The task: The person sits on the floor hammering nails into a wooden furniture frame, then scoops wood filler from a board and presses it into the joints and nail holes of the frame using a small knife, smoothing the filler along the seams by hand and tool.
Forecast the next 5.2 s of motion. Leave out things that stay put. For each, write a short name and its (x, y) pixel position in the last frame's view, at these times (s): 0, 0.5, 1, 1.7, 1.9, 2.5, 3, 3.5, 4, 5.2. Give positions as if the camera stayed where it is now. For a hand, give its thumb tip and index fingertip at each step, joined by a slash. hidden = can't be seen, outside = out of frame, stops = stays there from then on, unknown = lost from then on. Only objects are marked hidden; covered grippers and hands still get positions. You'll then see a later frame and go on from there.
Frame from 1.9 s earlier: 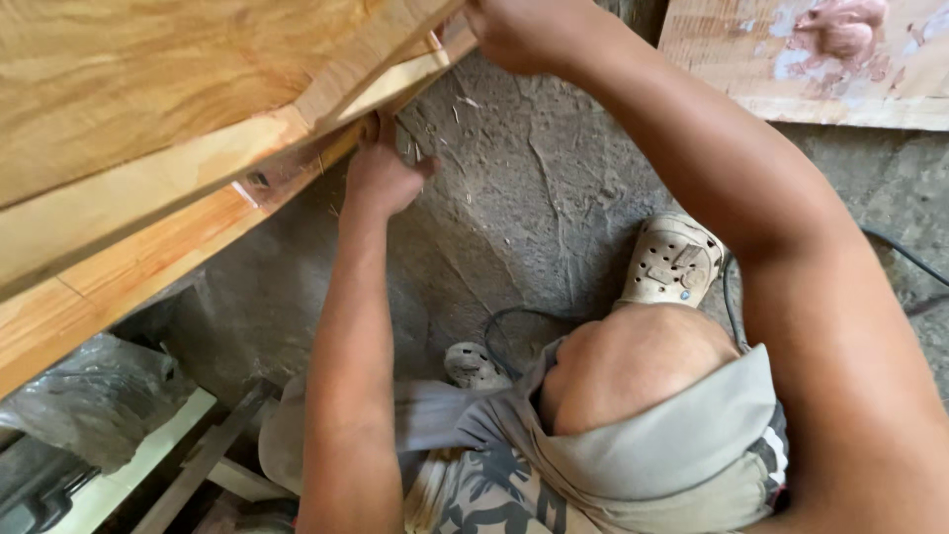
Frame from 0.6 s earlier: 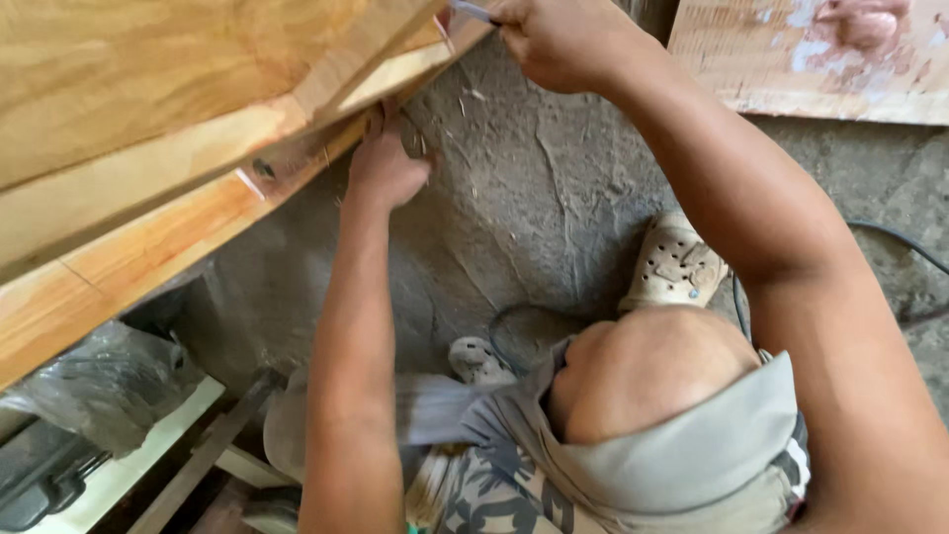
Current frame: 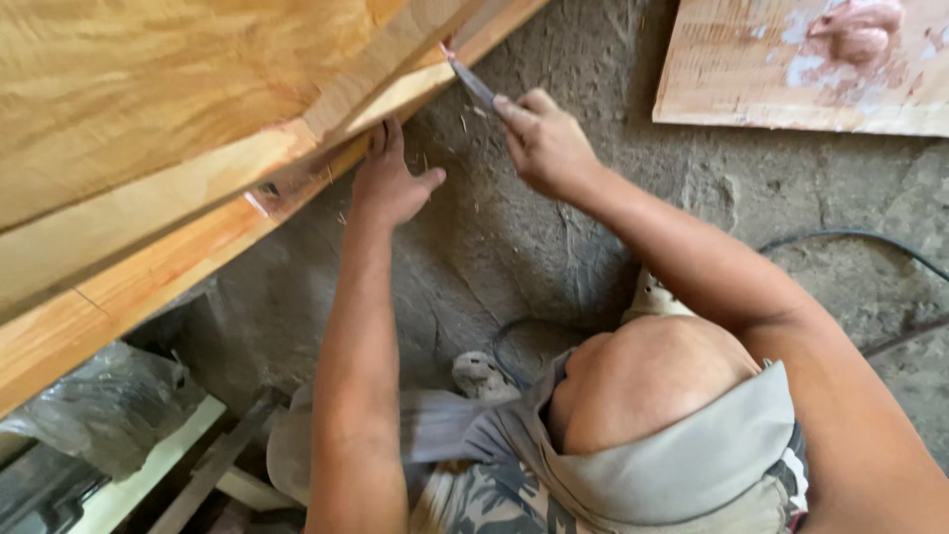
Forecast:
small metal knife: (477, 88) (470, 63) (470, 46) (475, 84) (468, 64) hidden hidden hidden outside (739, 149)
left hand: (443, 175)/(381, 111) (444, 174)/(382, 111) (443, 174)/(381, 106) (444, 176)/(381, 110) (441, 175)/(380, 111) (444, 173)/(386, 107) (442, 172)/(389, 112) (447, 167)/(391, 108) (440, 162)/(394, 103) (159, 143)/(122, 132)
right hand: (506, 126)/(498, 98) (500, 97)/(491, 74) (502, 67)/(493, 70) (506, 120)/(498, 91) (493, 93)/(484, 68) (477, 6)/(455, 3) outside outside outside (751, 183)/(755, 152)

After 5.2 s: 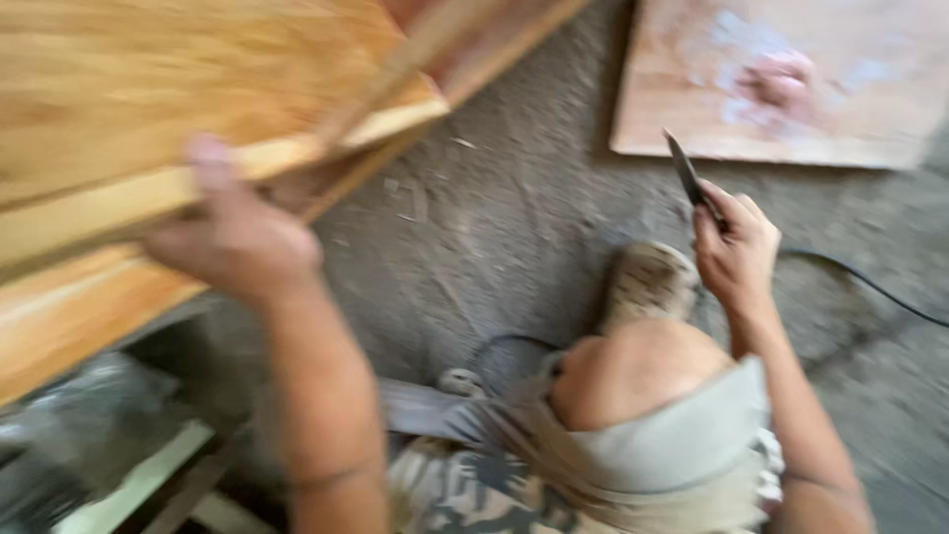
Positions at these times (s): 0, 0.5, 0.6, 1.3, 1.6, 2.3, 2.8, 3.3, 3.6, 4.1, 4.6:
small metal knife: (688, 177) (792, 151) (788, 151) (499, 135) (462, 130) (451, 132) (445, 134) (452, 134) (445, 134) (454, 129) (463, 131)
right hand: (701, 206)/(701, 179) (798, 192)/(806, 172) (793, 190)/(801, 170) (537, 162)/(524, 150) (489, 158)/(478, 142) (483, 167)/(473, 145) (474, 164)/(458, 152) (488, 163)/(468, 145) (474, 161)/(457, 142) (483, 159)/(464, 146) (492, 156)/(474, 142)

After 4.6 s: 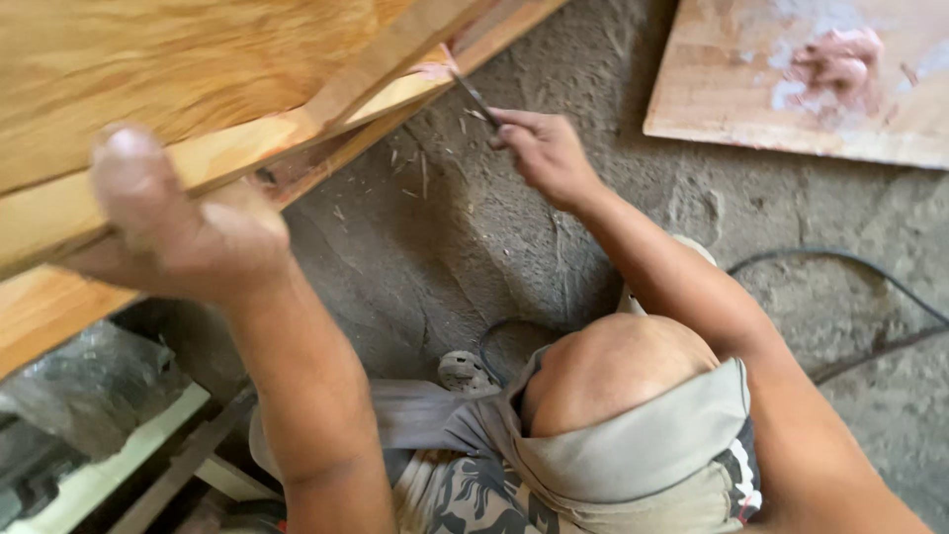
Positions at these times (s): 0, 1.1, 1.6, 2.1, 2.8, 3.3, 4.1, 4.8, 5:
small metal knife: (477, 101) (451, 117) (452, 114) (470, 109) (459, 111) (494, 94) (468, 112) (463, 98) (454, 103)
left hand: (133, 151)/(32, 149) (125, 156)/(7, 140) (135, 155)/(2, 130) (142, 145)/(24, 130) (174, 136)/(109, 120) (312, 126)/(293, 119) (314, 124)/(309, 133) (313, 129)/(297, 128) (307, 125)/(285, 120)
right hand: (508, 131)/(488, 114) (496, 150)/(474, 132) (496, 147)/(472, 127) (497, 149)/(485, 109) (487, 143)/(470, 111) (519, 135)/(507, 104) (490, 154)/(473, 125) (486, 142)/(470, 112) (483, 135)/(466, 105)

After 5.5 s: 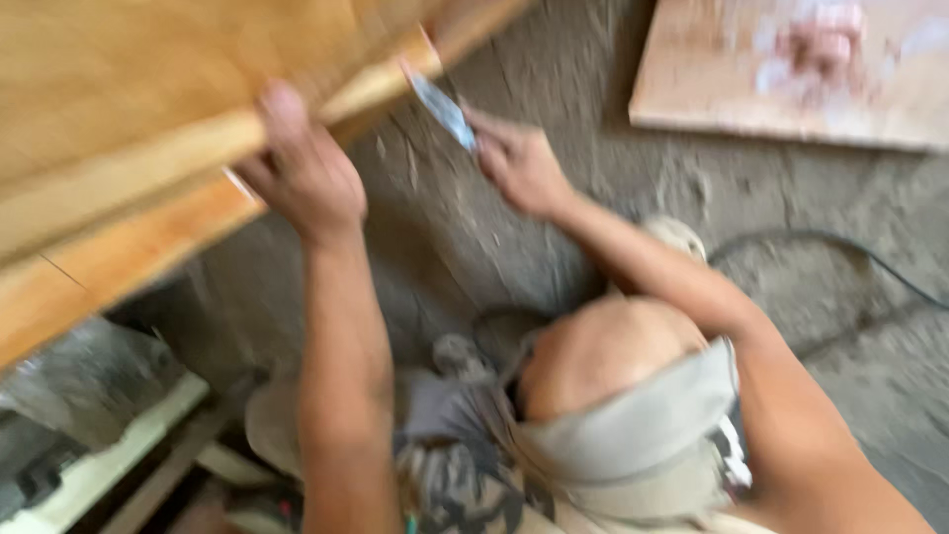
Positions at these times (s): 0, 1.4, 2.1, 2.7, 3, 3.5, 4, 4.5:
small metal knife: (443, 111) (445, 87) (451, 88) (452, 89) (449, 90) (455, 82) (454, 87) (459, 88)
left hand: (279, 103)/(261, 97) (283, 105)/(267, 95) (277, 102)/(265, 92) (281, 107)/(247, 80) (279, 109)/(255, 92) (282, 109)/(255, 94) (283, 113)/(236, 80) (282, 107)/(261, 90)
right hand: (481, 136)/(466, 106) (472, 126)/(455, 99) (478, 132)/(470, 97) (491, 120)/(466, 95) (487, 118)/(462, 94) (485, 126)/(475, 94) (475, 124)/(457, 97) (488, 118)/(468, 95)

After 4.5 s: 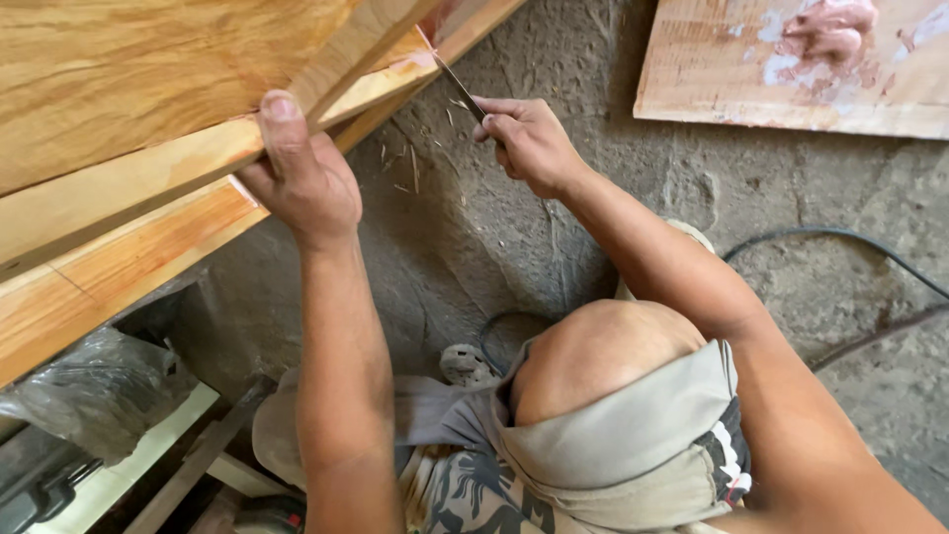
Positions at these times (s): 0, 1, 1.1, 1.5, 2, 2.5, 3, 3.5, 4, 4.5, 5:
small metal knife: (461, 92) (464, 105) (472, 92) (463, 94) (460, 87) (463, 86) (455, 99) (455, 94) (427, 123) (465, 101) (444, 111)
left hand: (282, 114)/(262, 98) (278, 114)/(241, 88) (279, 113)/(240, 85) (281, 115)/(249, 92) (283, 115)/(263, 105) (287, 117)/(258, 103) (284, 118)/(252, 99) (284, 114)/(260, 95) (281, 109)/(274, 99) (294, 110)/(283, 99) (288, 103)/(286, 91)
right hand: (490, 121)/(470, 99) (499, 130)/(474, 108) (503, 125)/(478, 100) (497, 128)/(470, 102) (494, 117)/(467, 96) (496, 110)/(470, 88) (488, 127)/(463, 102) (486, 130)/(460, 107) (473, 145)/(444, 121) (488, 137)/(462, 112) (479, 141)/(453, 118)

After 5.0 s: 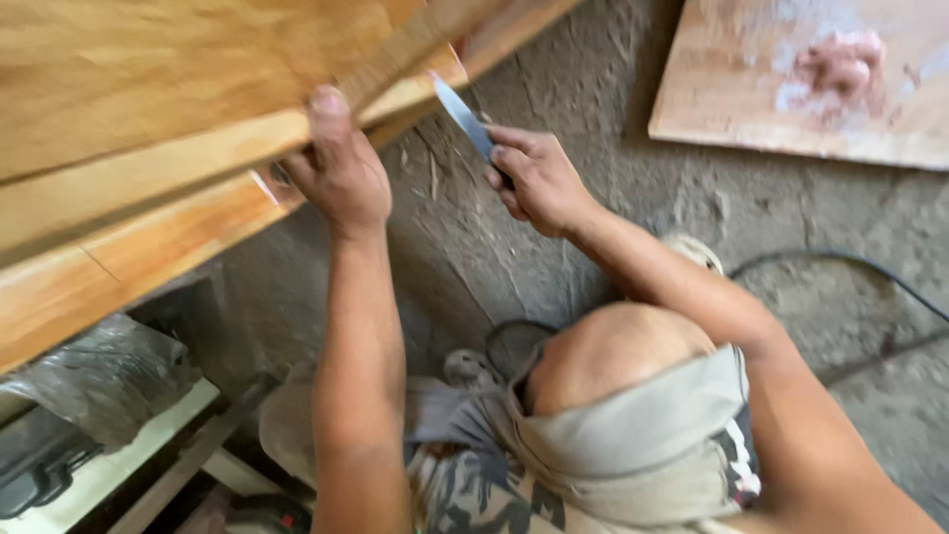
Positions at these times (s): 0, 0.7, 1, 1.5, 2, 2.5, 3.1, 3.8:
small metal knife: (467, 120) (456, 128) (489, 106) (466, 117) (473, 114) (462, 103) (464, 102) hidden
left hand: (325, 104)/(323, 93) (331, 106)/(325, 95) (325, 107)/(326, 100) (327, 109)/(305, 93) (324, 106)/(320, 104) (331, 104)/(331, 98) (328, 105)/(324, 108) (285, 141)/(263, 131)
right hand: (499, 150)/(475, 128) (499, 158)/(472, 133) (513, 133)/(489, 112) (503, 147)/(482, 123) (498, 159)/(489, 111) (501, 143)/(479, 107) (498, 148)/(481, 119) (758, 175)/(759, 152)

